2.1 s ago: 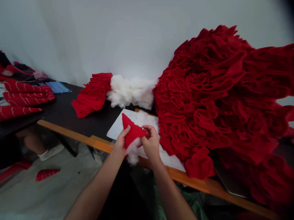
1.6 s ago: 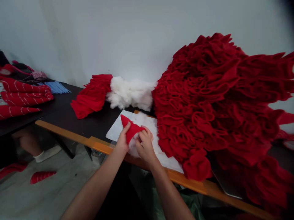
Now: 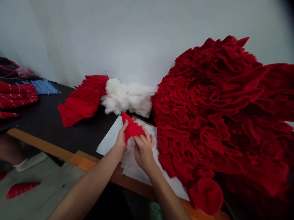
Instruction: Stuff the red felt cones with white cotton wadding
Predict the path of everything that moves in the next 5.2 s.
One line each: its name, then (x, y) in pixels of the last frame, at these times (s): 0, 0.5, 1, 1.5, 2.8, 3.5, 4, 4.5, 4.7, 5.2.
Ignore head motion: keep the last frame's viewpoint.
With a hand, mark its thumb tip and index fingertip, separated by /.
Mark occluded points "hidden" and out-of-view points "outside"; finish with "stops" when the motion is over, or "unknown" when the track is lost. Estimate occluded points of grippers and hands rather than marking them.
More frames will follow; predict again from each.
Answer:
red felt cone: (131, 128) (135, 129) (135, 130) (136, 132) (138, 132) (137, 133) (138, 134) (140, 135) (137, 132) (138, 134)
left hand: (129, 120)/(134, 121) (129, 121)/(134, 118) (133, 126)/(134, 121) (131, 125)/(137, 122) (137, 130)/(136, 120) (135, 128)/(138, 122) (137, 131)/(139, 122) (139, 132)/(141, 124) (135, 129)/(138, 121) (136, 130)/(140, 123)
right hand: (139, 145)/(131, 135) (143, 143)/(141, 133) (143, 146)/(143, 137) (137, 146)/(134, 142) (138, 144)/(136, 136) (137, 148)/(134, 136) (139, 147)/(136, 134) (138, 146)/(137, 133) (138, 148)/(138, 137) (136, 150)/(133, 141)

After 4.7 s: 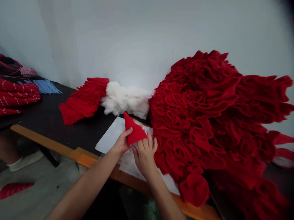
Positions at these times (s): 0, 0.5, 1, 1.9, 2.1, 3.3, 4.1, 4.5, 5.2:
red felt cone: (134, 131) (135, 133) (136, 133) (136, 131) (135, 131) (135, 132) (139, 134) stops
left hand: (133, 128)/(135, 121) (133, 129)/(137, 123) (133, 129)/(136, 122) (133, 128)/(136, 123) (133, 126)/(135, 123) (135, 129)/(135, 123) (141, 134)/(141, 128) (138, 129)/(141, 126) (139, 130)/(141, 128)
right hand: (134, 146)/(135, 135) (133, 147)/(130, 138) (135, 145)/(133, 136) (146, 150)/(140, 144) (147, 147)/(145, 142) (146, 145)/(145, 139) (135, 141)/(150, 126) (136, 141)/(144, 127) (133, 141)/(141, 130)

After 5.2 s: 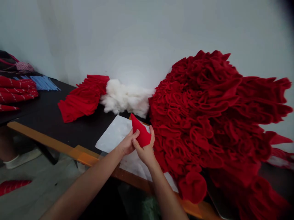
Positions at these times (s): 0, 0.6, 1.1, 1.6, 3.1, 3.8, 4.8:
red felt cone: (141, 132) (140, 132) (134, 129) (135, 129) (137, 130) (138, 130) (119, 116)
large wad of white cotton: hidden hidden hidden hidden (141, 137) (140, 137) (120, 119)
left hand: (139, 129)/(142, 126) (138, 127)/(138, 126) (130, 123)/(135, 124) (131, 125)/(137, 124) (133, 123)/(138, 124) (134, 124)/(139, 125) (117, 113)/(115, 107)
right hand: (133, 140)/(141, 128) (141, 141)/(143, 132) (147, 142)/(148, 134) (144, 136)/(143, 131) (144, 144)/(142, 137) (150, 135)/(149, 130) (142, 131)/(140, 128)

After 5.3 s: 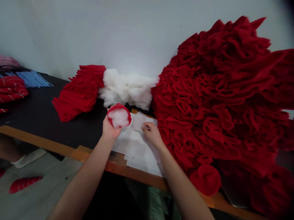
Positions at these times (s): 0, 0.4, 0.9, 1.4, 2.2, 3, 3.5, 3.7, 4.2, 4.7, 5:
red felt cone: (122, 116) (123, 119) (144, 132) (139, 126) (136, 125) (136, 127) (143, 123) (144, 124) (144, 126) (141, 127) (144, 133)
large wad of white cotton: (123, 119) (124, 122) (142, 146) (141, 134) (137, 137) (138, 133) (147, 130) (147, 132) (144, 135) (142, 137) (145, 137)
small tuft of white cotton: (139, 122) (139, 122) (153, 120) (174, 129) hidden hidden hidden hidden hidden hidden hidden
right hand: (143, 128)/(141, 126) (133, 132)/(130, 131) (150, 123)/(151, 122) (174, 129)/(174, 125) (144, 140)/(136, 133) (152, 140)/(149, 132) (157, 126)/(154, 123) (156, 127)/(153, 124) (152, 131)/(150, 126) (153, 136)/(153, 129) (152, 140)/(154, 135)

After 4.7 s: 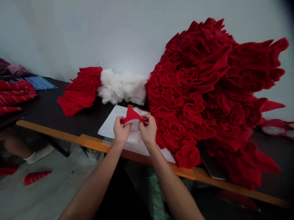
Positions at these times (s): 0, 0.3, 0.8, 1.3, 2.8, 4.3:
red felt cone: (132, 116) (134, 120) (133, 125) (131, 125) (134, 127) (132, 133)
large wad of white cotton: (133, 124) (135, 123) (133, 127) (131, 126) (134, 126) (132, 140)
left hand: (129, 123)/(126, 120) (132, 129)/(124, 123) (131, 135)/(123, 125) (131, 136)/(122, 124) (132, 135)/(125, 129) (128, 137)/(129, 133)
right hand: (142, 122)/(142, 117) (141, 126)/(144, 122) (141, 130)/(143, 127) (138, 131)/(141, 127) unknown

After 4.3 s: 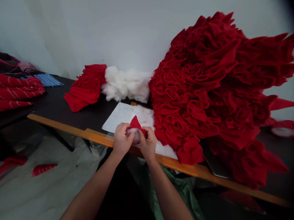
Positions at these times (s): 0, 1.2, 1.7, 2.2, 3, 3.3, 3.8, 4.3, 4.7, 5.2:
red felt cone: (135, 128) (136, 126) (128, 125) (128, 124) (130, 127) (130, 127) (131, 126) (129, 126) stops
large wad of white cotton: (134, 135) (136, 132) (134, 128) (136, 130) (135, 129) (135, 133) (136, 133) (135, 134) stops
left hand: (130, 132)/(132, 128) (129, 128)/(127, 125) (122, 116)/(127, 116) unknown
right hand: (141, 129)/(140, 129) (144, 126)/(143, 125) (142, 130)/(143, 122) (139, 133)/(140, 124) (136, 135)/(131, 128) (134, 133)/(131, 130) (138, 135)/(134, 130) (140, 136)/(141, 127) (133, 138)/(134, 128) (136, 139)/(138, 130)

